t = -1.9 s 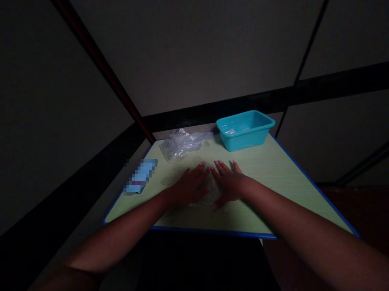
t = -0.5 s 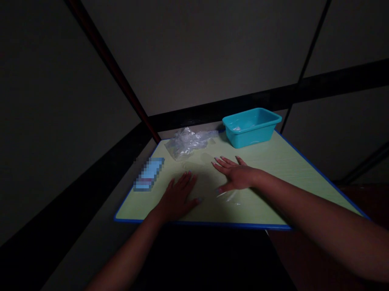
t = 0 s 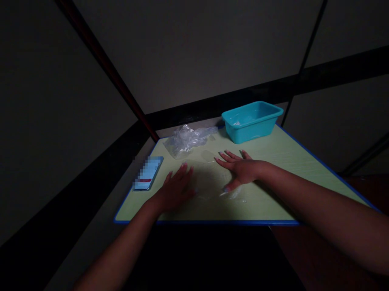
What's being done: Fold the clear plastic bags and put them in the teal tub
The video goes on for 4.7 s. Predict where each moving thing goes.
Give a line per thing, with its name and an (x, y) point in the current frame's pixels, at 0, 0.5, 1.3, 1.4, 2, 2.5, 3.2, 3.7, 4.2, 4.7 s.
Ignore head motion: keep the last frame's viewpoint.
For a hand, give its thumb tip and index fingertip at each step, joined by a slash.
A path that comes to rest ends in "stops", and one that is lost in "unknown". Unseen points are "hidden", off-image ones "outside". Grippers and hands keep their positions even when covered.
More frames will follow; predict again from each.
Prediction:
clear plastic bag: (210, 183) (215, 181) (216, 184) (218, 186) (218, 185) (219, 186) (219, 183) (217, 186) (216, 185) (209, 181)
left hand: (195, 190)/(194, 168) (207, 168)/(208, 157) (216, 195)/(215, 160) (214, 198)/(213, 162) (212, 197)/(211, 160) (210, 206)/(213, 163) (211, 170)/(210, 155) (213, 173)/(213, 157) (218, 189)/(219, 161) (212, 180)/(210, 156)
right hand: (226, 193)/(215, 159) (231, 196)/(223, 155) (223, 185)/(215, 156) (224, 191)/(214, 160) (239, 201)/(218, 165) (241, 202)/(222, 164) (249, 206)/(228, 172) (240, 197)/(224, 168) (238, 198)/(222, 167) (234, 191)/(223, 162)

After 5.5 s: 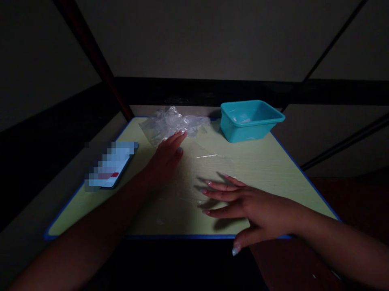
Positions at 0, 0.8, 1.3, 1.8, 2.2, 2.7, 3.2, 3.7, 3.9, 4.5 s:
clear plastic bag: (191, 183) (191, 182) (191, 175) (191, 177) (190, 178) (192, 177) (191, 177) (194, 177) stops
left hand: (182, 148)/(188, 134) (187, 148)/(191, 145) (192, 189)/(188, 177) (183, 185)/(179, 193) (181, 196)/(174, 203) (186, 191)/(176, 201) (176, 193)/(167, 199) (187, 176)/(180, 181) (190, 176)/(183, 180) (192, 178)/(186, 173)
right hand: (234, 251)/(202, 215) (202, 251)/(184, 202) (202, 209)/(190, 190) (207, 207)/(195, 188) (206, 210)/(193, 182) (207, 214)/(195, 183) (207, 214)/(195, 186) (209, 201)/(209, 193) (209, 204)/(215, 204) (208, 216)/(195, 196)

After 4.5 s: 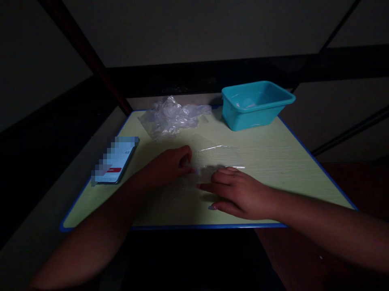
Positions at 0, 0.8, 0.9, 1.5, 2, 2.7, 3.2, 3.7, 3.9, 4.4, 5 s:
clear plastic bag: (198, 170) (195, 171) (195, 170) (190, 173) (198, 174) (203, 176) (202, 176) (199, 175) stops
left hand: (194, 170)/(187, 165) (191, 162)/(185, 163) (189, 159)/(184, 161) (166, 200)/(166, 163) (193, 188)/(196, 163) (200, 193)/(204, 161) (198, 185)/(202, 160) (196, 185)/(202, 165) (194, 186)/(201, 166) (194, 186)/(200, 164) (194, 195)/(198, 163)
right hand: (211, 207)/(197, 188) (212, 215)/(194, 189) (212, 214)/(194, 188) (215, 207)/(197, 185) (216, 194)/(208, 162) (217, 212)/(207, 164) (221, 217)/(203, 174) (225, 238)/(198, 198) (227, 242)/(199, 204) (228, 241)/(200, 205) (230, 230)/(210, 210)

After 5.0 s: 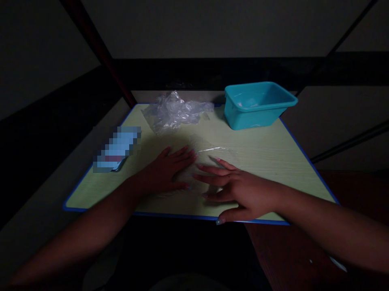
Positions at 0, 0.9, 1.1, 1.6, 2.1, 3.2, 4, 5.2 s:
clear plastic bag: (194, 171) (198, 171) (199, 169) (202, 170) (204, 173) (203, 176) stops
left hand: (189, 188)/(196, 158) (187, 145)/(186, 136) (193, 134)/(190, 131) (197, 137)/(193, 137) (195, 142)/(195, 146) (200, 160)/(205, 147) (195, 174)/(203, 151) (193, 182)/(205, 152)
right hand: (220, 221)/(203, 202) (226, 147)/(219, 138) (233, 143)/(221, 136) (235, 142)/(224, 137) (224, 153)/(224, 147) (224, 161)/(216, 142) (247, 149)/(236, 135) (222, 179)/(217, 148)

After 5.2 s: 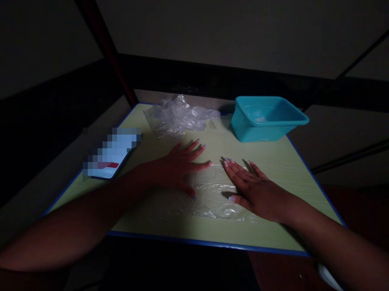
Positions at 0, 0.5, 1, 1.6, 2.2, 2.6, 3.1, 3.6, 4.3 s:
clear plastic bag: (207, 192) (211, 193) (212, 192) (210, 189) (202, 192) (202, 191) (206, 187) (206, 184) (204, 179)
left hand: (197, 198)/(211, 164) (212, 211)/(217, 166) (215, 215)/(221, 172) (214, 208)/(216, 167) (184, 146)/(206, 138) (192, 152)/(210, 142) (213, 229)/(220, 178) (185, 199)/(214, 187) (188, 184)/(188, 188)
right hand: (229, 196)/(226, 163) (222, 193)/(217, 162) (224, 186)/(225, 155) (225, 180)/(224, 153) (223, 267)/(199, 227) (221, 263)/(198, 218) (221, 244)/(199, 218) (221, 224)/(204, 217) (228, 213)/(212, 185)

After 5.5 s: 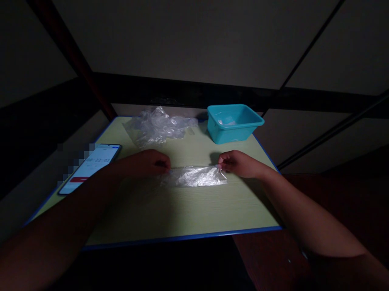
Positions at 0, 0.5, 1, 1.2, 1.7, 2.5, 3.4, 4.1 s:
clear plastic bag: (193, 176) (191, 174) (190, 175) (190, 175) (187, 175) (186, 174) (195, 175) (181, 174)
left hand: (168, 172)/(166, 174) (170, 166)/(167, 168) (166, 170)/(165, 171) (167, 170)/(165, 172) (167, 171)/(165, 172) (178, 166)/(175, 153) (201, 184)/(195, 164) (160, 164)/(149, 164)
right hand: (217, 167)/(221, 171) (214, 165)/(220, 168) (214, 165)/(221, 167) (215, 164)/(220, 163) (201, 184)/(194, 163) (199, 186)/(193, 163) (198, 186)/(194, 161) (196, 189)/(194, 160)

